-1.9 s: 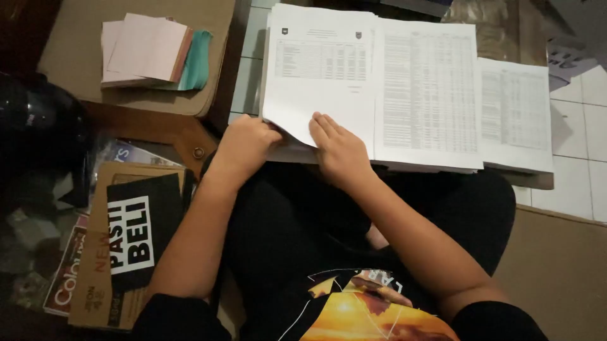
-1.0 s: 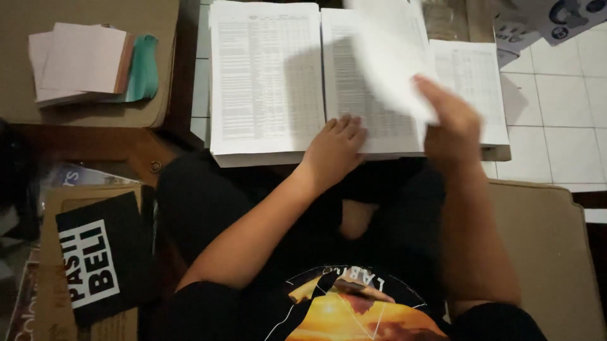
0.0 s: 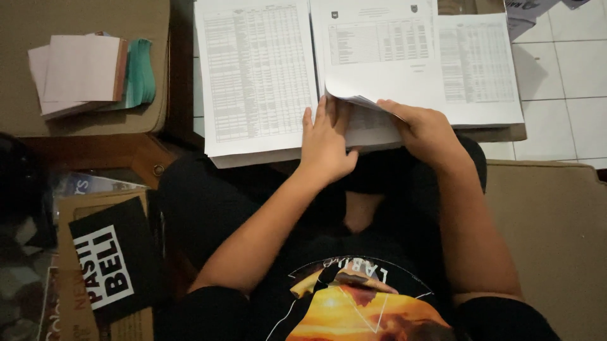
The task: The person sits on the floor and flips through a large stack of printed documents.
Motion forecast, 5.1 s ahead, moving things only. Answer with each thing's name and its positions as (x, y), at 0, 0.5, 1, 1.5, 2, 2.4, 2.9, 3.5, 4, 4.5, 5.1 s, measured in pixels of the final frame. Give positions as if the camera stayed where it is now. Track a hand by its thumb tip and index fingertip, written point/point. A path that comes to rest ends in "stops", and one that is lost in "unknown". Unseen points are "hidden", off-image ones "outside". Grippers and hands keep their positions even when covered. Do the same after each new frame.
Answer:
sheaf of printed pages with two-logo cover sheet: (383, 51) (381, 50) (377, 56) (370, 49) (244, 62) (247, 65) (249, 69) (452, 18) (373, 58) (351, 27) (248, 66)
left hand: (356, 152)/(348, 101) (346, 138)/(344, 120) (328, 125)/(337, 132) (276, 133)/(264, 106) (237, 153)/(229, 148) (227, 158)/(223, 150) (218, 145)/(218, 142) (363, 150)/(348, 141) (347, 133)/(340, 143) (253, 148)/(239, 132) (232, 124)/(231, 123)
right hand: (393, 113)/(379, 105) (396, 121)/(377, 108) (385, 134)/(375, 111) (417, 111)/(410, 115) (269, 118)/(250, 110) (263, 129)/(250, 123) (248, 143)/(249, 120) (478, 53)/(481, 39) (399, 141)/(373, 111) (388, 69)/(378, 59) (260, 128)/(253, 118)

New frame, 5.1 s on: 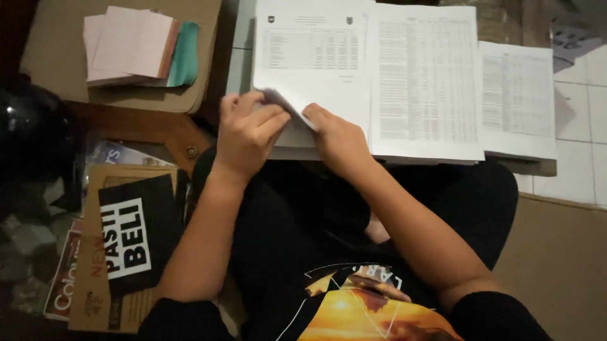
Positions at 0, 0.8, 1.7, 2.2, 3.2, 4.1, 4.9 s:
sheaf of printed pages with two-logo cover sheet: (312, 64) (436, 74) (456, 52) (322, 55) (445, 52) (430, 75) (310, 69)
left hand: (289, 118)/(287, 117) (392, 155)/(383, 148) (294, 98)/(261, 72) (298, 152)/(287, 137) (392, 131)/(397, 115) (391, 133)/(394, 128) (271, 147)/(268, 150)
right hand: (309, 126)/(303, 115) (448, 141)/(424, 126) (486, 87)/(488, 112) (331, 112)/(319, 105) (526, 47)/(507, 76) (432, 139)/(421, 128) (311, 129)/(302, 124)

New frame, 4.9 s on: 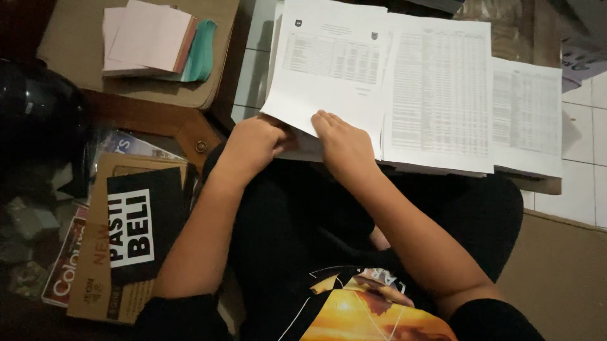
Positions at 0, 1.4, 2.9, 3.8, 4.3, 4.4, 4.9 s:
sheaf of printed pages with two-logo cover sheet: (328, 71) (450, 84) (447, 84) (336, 65) (335, 70) (338, 67) (389, 40)
left hand: (283, 145)/(280, 148) (398, 156)/(392, 154) (376, 103)/(378, 93) (297, 149)/(297, 131) (291, 139)/(287, 139) (297, 134)/(295, 130) (360, 100)/(374, 91)
right hand: (325, 130)/(316, 124) (457, 155)/(441, 138) (452, 155)/(444, 136) (341, 123)/(330, 116) (327, 138)/(324, 119) (327, 138)/(326, 119) (426, 72)/(414, 76)

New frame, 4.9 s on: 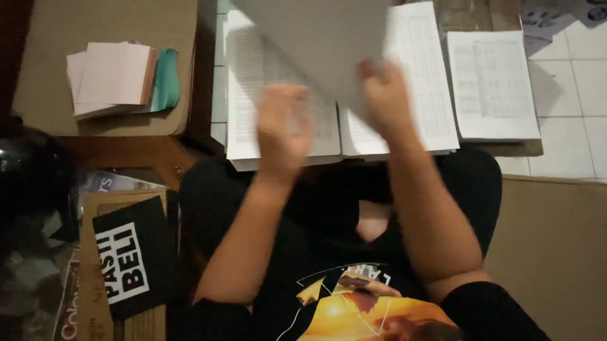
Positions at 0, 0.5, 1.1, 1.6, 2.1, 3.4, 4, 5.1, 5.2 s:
sheaf of printed pages with two-logo cover sheet: (322, 40) (391, 68) (391, 66) (283, 66) (274, 78) (271, 79) (270, 80) (393, 68) (394, 69)
left hand: (298, 104)/(307, 94) (373, 151)/(362, 150) (323, 128)/(324, 115) (266, 154)/(263, 151) (257, 164)/(253, 149) (244, 153)/(225, 137) (233, 148)/(203, 126) (363, 149)/(355, 150) (369, 155)/(358, 150)
right hand: (363, 64)/(356, 69) (422, 120)/(405, 112) (430, 112)/(430, 107) (296, 123)/(283, 117) (293, 135)/(284, 136) (290, 139)/(279, 136) (283, 143)/(276, 132) (417, 126)/(396, 116) (424, 135)/(397, 121)

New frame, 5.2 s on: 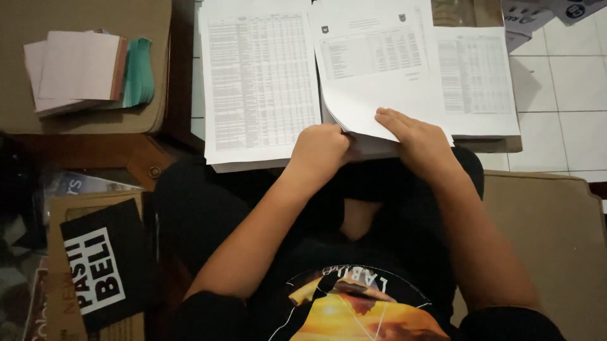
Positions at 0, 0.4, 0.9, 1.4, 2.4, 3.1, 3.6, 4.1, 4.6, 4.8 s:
sheaf of printed pages with two-logo cover sheet: (375, 66) (374, 69) (387, 47) (249, 77) (377, 47) (369, 60) (253, 65) (253, 70) (254, 68) (287, 43)
left hand: (351, 154)/(339, 150) (347, 148)/(341, 152) (257, 153)/(245, 138) (232, 167)/(226, 162) (354, 152)/(343, 142) (270, 126)/(265, 121) (243, 163)/(233, 143) (228, 161)/(222, 154) (226, 129)/(224, 130) (259, 110)/(266, 111)
right hand: (405, 135)/(378, 120) (400, 144)/(376, 124) (418, 91)/(423, 108) (268, 140)/(254, 133) (412, 109)/(386, 93) (414, 103)/(428, 123) (275, 123)/(260, 115) (268, 133)/(258, 126) (269, 136)/(258, 119) (319, 67)/(317, 89)

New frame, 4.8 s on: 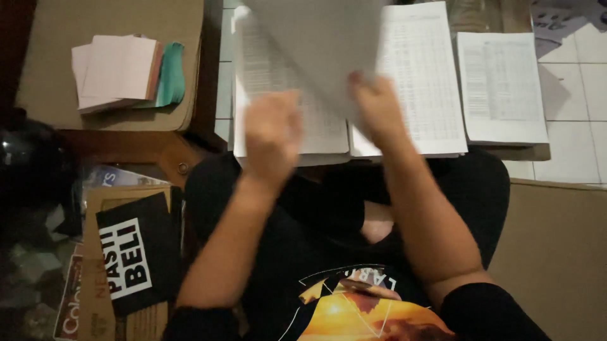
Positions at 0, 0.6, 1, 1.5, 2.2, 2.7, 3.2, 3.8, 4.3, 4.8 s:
sheaf of printed pages with two-logo cover sheet: (322, 45) (399, 74) (397, 75) (391, 67) (283, 76) (300, 55) (410, 39) (399, 74) (328, 28) (284, 76)
left hand: (295, 108)/(301, 110) (370, 147)/(364, 151) (362, 151)/(359, 153) (292, 121)/(280, 103) (255, 156)/(251, 151) (265, 113)/(264, 94) (375, 159)/(364, 143) (384, 135)/(382, 138) (272, 159)/(263, 143) (256, 141)/(255, 142)
right hand: (352, 69)/(349, 90) (421, 135)/(402, 122) (425, 139)/(401, 126) (444, 120)/(449, 131) (301, 134)/(290, 129) (345, 106)/(332, 92) (448, 107)/(425, 91) (408, 142)/(404, 126) (372, 69)/(350, 51) (275, 152)/(284, 127)

